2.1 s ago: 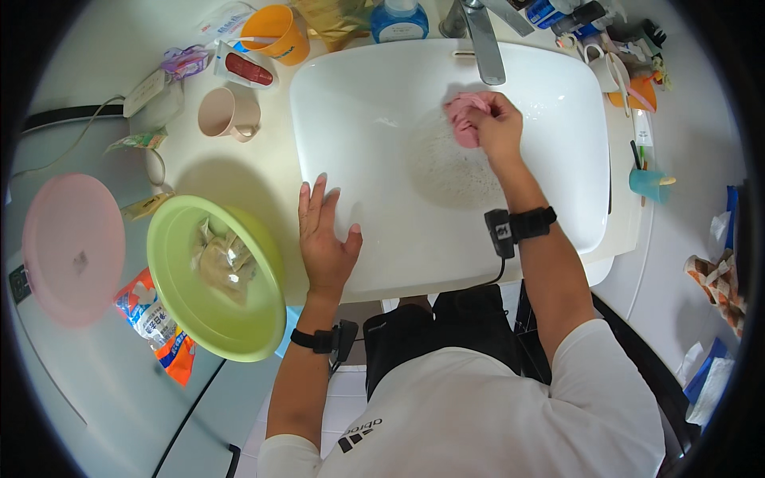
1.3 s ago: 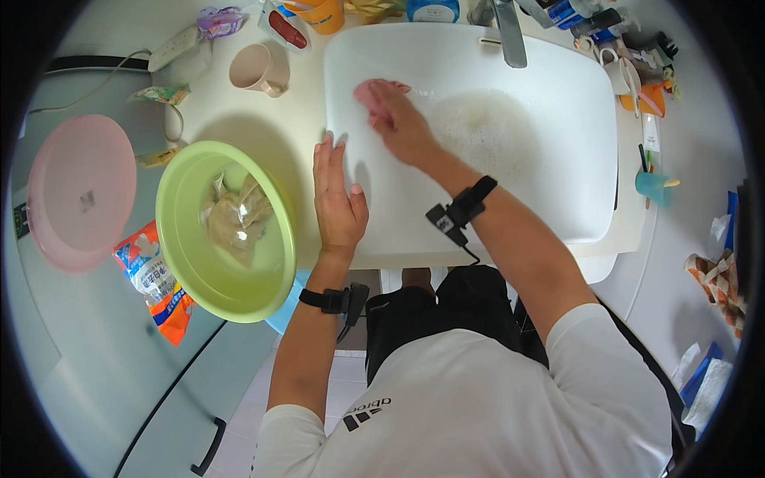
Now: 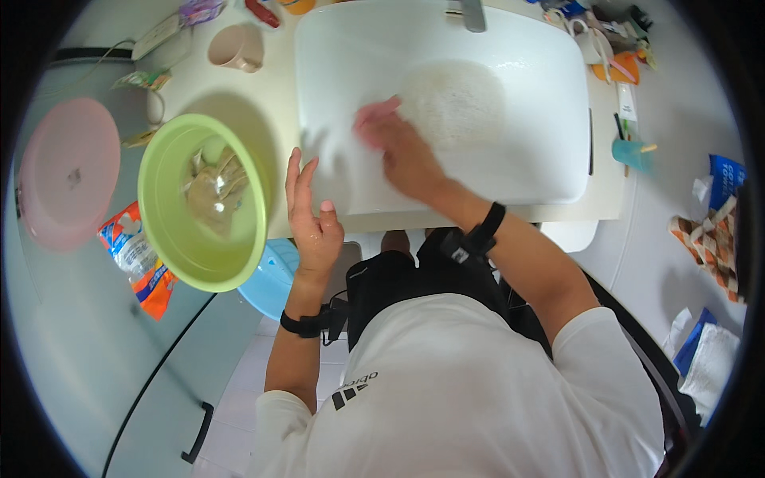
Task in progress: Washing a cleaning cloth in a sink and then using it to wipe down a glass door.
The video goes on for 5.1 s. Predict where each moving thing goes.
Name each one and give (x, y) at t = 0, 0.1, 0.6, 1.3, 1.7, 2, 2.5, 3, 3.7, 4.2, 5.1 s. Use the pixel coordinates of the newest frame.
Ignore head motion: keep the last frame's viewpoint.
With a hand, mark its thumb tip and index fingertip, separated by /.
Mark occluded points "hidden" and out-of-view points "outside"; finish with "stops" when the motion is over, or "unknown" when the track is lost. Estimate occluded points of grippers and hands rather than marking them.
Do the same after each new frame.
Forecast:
pink cleaning cloth: (373, 121) (364, 163) (534, 157) (536, 164) (525, 124) (565, 118) (552, 141) (557, 145) (556, 146) (554, 149) (570, 155)
left hand: (326, 192)/(318, 156) (335, 191)/(329, 155) (380, 175)/(383, 141) (413, 179)/(412, 154) (431, 180)/(430, 158) (434, 182)/(435, 161) (422, 187)/(425, 167) (386, 178)/(384, 160) (358, 179)/(358, 162) (353, 176)/(355, 158) (354, 172)/(350, 156)
right hand: (398, 140)/(375, 125) (391, 173)/(370, 165) (558, 150)/(550, 137) (533, 169)/(538, 166) (535, 129)/(533, 125) (580, 133)/(570, 114) (567, 151)/(559, 137) (576, 158)/(574, 141) (576, 157)/(574, 142) (573, 165)/(571, 151) (578, 167)/(586, 149)

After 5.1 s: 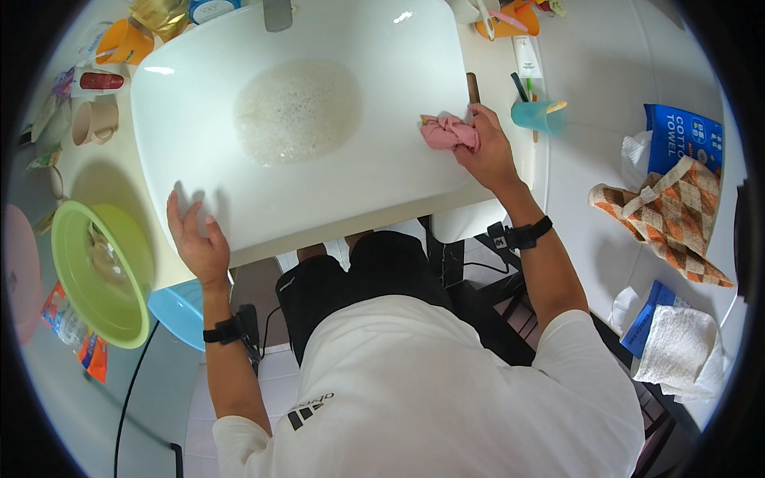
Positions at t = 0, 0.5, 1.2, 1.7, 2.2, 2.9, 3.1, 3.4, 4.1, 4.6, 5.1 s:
pink cleaning cloth: (449, 133) (451, 130) (452, 130) (453, 128) (439, 129) (442, 137) (432, 150) (362, 131) (310, 126) (285, 141) (204, 180)
left hand: (204, 215)/(199, 200) (204, 214)/(198, 201) (207, 212)/(198, 201) (209, 212)/(197, 202) (208, 214)/(197, 203) (211, 213)/(198, 201) (212, 213)/(198, 201) (195, 219)/(184, 200) (274, 225)/(282, 203) (245, 253)/(250, 229) (229, 295)/(235, 275)
right hand: (462, 144)/(470, 122) (464, 142)/(470, 119) (464, 142)/(471, 123) (465, 142)/(472, 122) (465, 134)/(451, 110) (467, 159)/(451, 141) (443, 169)/(436, 139) (373, 137)/(374, 112) (317, 124)/(328, 87) (283, 134)/(274, 120) (211, 225)/(197, 214)

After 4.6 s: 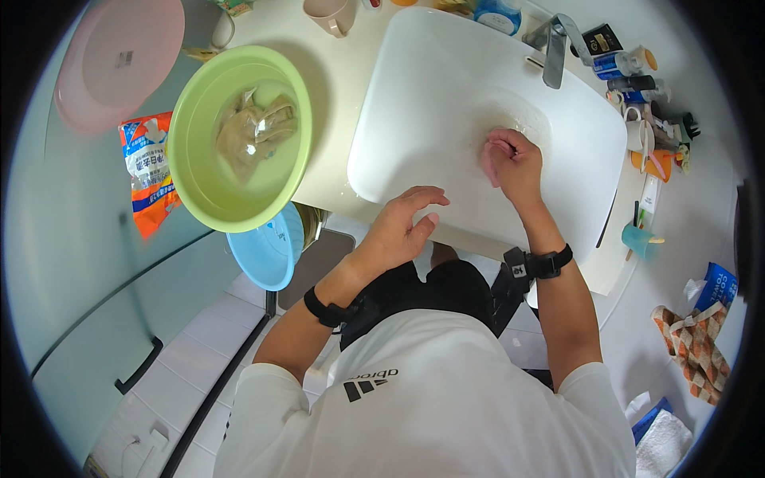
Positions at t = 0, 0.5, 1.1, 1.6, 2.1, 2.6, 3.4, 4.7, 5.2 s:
pink cleaning cloth: (493, 157) (417, 138) (432, 157) (427, 167) (434, 171) (432, 167) (466, 183) (561, 220) (518, 159)
left hand: (429, 219)/(447, 203) (382, 243)/(399, 230) (347, 239)/(363, 229) (341, 260)/(357, 243) (361, 295)/(365, 281) (342, 296)/(346, 283) (323, 304)/(328, 291) (368, 272)/(379, 260) (485, 188)/(497, 185)
right hand: (495, 151)/(492, 136) (393, 176)/(388, 158) (400, 193)/(398, 183) (417, 208)/(411, 192) (427, 201)/(430, 202) (424, 205)/(427, 201) (459, 217)/(460, 213) (567, 239)/(570, 236) (547, 173)/(544, 160)

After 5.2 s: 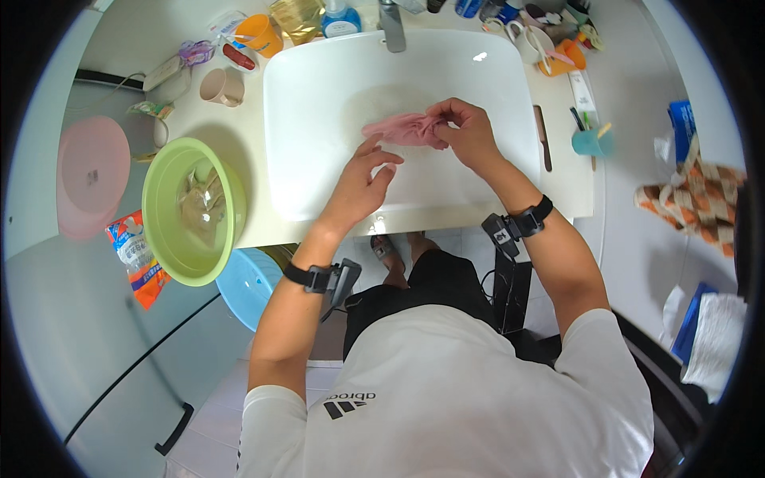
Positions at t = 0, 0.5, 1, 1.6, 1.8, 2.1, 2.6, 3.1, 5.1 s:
pink cleaning cloth: (408, 129) (392, 123) (404, 135) (381, 117) (384, 111) (391, 126) (375, 124) (382, 112) (363, 53)
left hand: (381, 167)/(396, 160) (377, 142)/(389, 146) (339, 104)/(355, 102) (344, 103)/(365, 100) (349, 99)/(372, 99) (345, 100)/(350, 103) (335, 111)/(361, 107) (332, 90)/(374, 85) (315, 133)/(332, 130)
right hand: (442, 126)/(433, 116) (420, 132)/(412, 123) (413, 110)/(420, 106) (372, 123)/(370, 115) (375, 109)/(374, 110) (411, 110)/(414, 99) (368, 126)/(367, 122) (385, 97)/(387, 97) (364, 57)/(377, 36)

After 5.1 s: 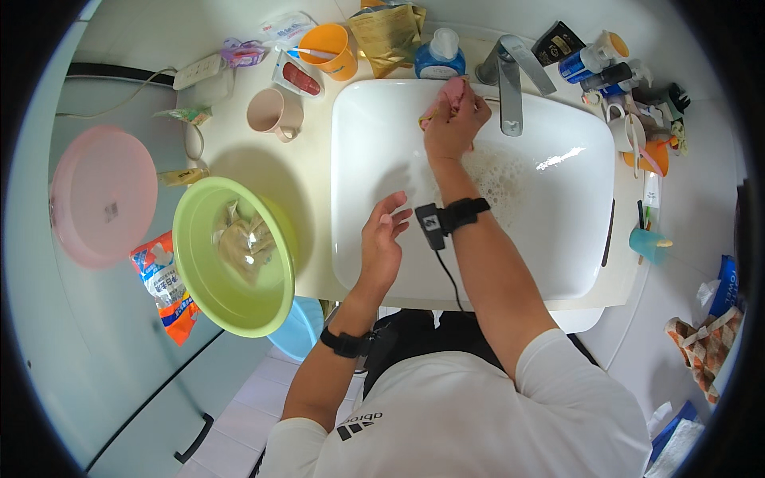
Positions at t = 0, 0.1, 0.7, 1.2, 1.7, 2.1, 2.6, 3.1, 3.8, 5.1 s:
pink cleaning cloth: (448, 100) (412, 103) (401, 102) (395, 118) (390, 91) (423, 119) (474, 138) (529, 140) (525, 127) (487, 175)
left hand: (389, 205)/(403, 192) (374, 208)/(393, 195) (345, 215)/(370, 201) (345, 220)/(370, 201) (336, 242)/(357, 218) (336, 247)/(358, 227) (379, 227)/(393, 214) (401, 222)/(416, 214) (427, 238)/(436, 229) (450, 206)/(459, 194)
right hand: (449, 105)/(469, 84) (419, 102)/(426, 85) (394, 106)/(400, 93) (388, 127)/(382, 116) (391, 93)/(398, 91) (428, 94)/(443, 95) (515, 110)/(525, 111) (548, 104)/(551, 98) (547, 108)/(545, 98) (498, 174)/(513, 166)

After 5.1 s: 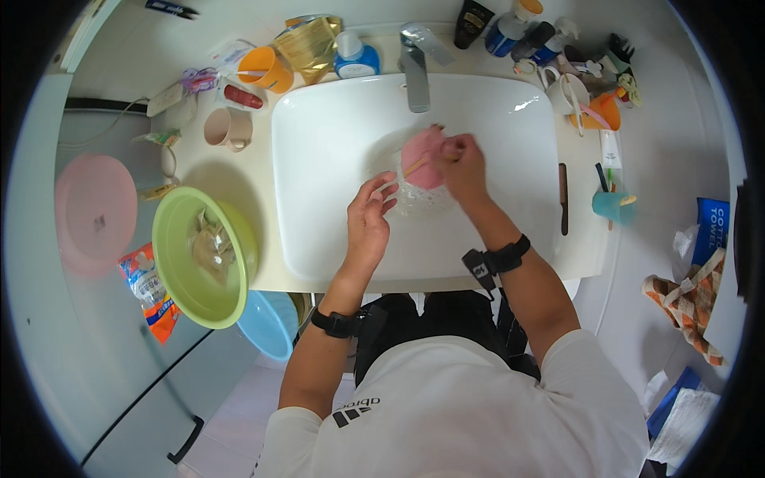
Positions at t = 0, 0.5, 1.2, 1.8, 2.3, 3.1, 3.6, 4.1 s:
pink cleaning cloth: (424, 158) (417, 135) (344, 172) (390, 209) (413, 180) (405, 191) stops
left hand: (374, 187)/(392, 178) (343, 227)/(361, 214) (298, 269)/(322, 246) (334, 227)/(347, 208) (378, 189)/(386, 173) (376, 150)/(396, 142) (369, 131)/(408, 133) (380, 127)/(418, 144)
right hand: (434, 155)/(450, 146) (418, 103)/(425, 97) (315, 187)/(298, 183) (390, 221)/(393, 210) (432, 183)/(435, 171) (405, 171)/(398, 171) (391, 180)/(385, 174) (391, 214)/(390, 198)

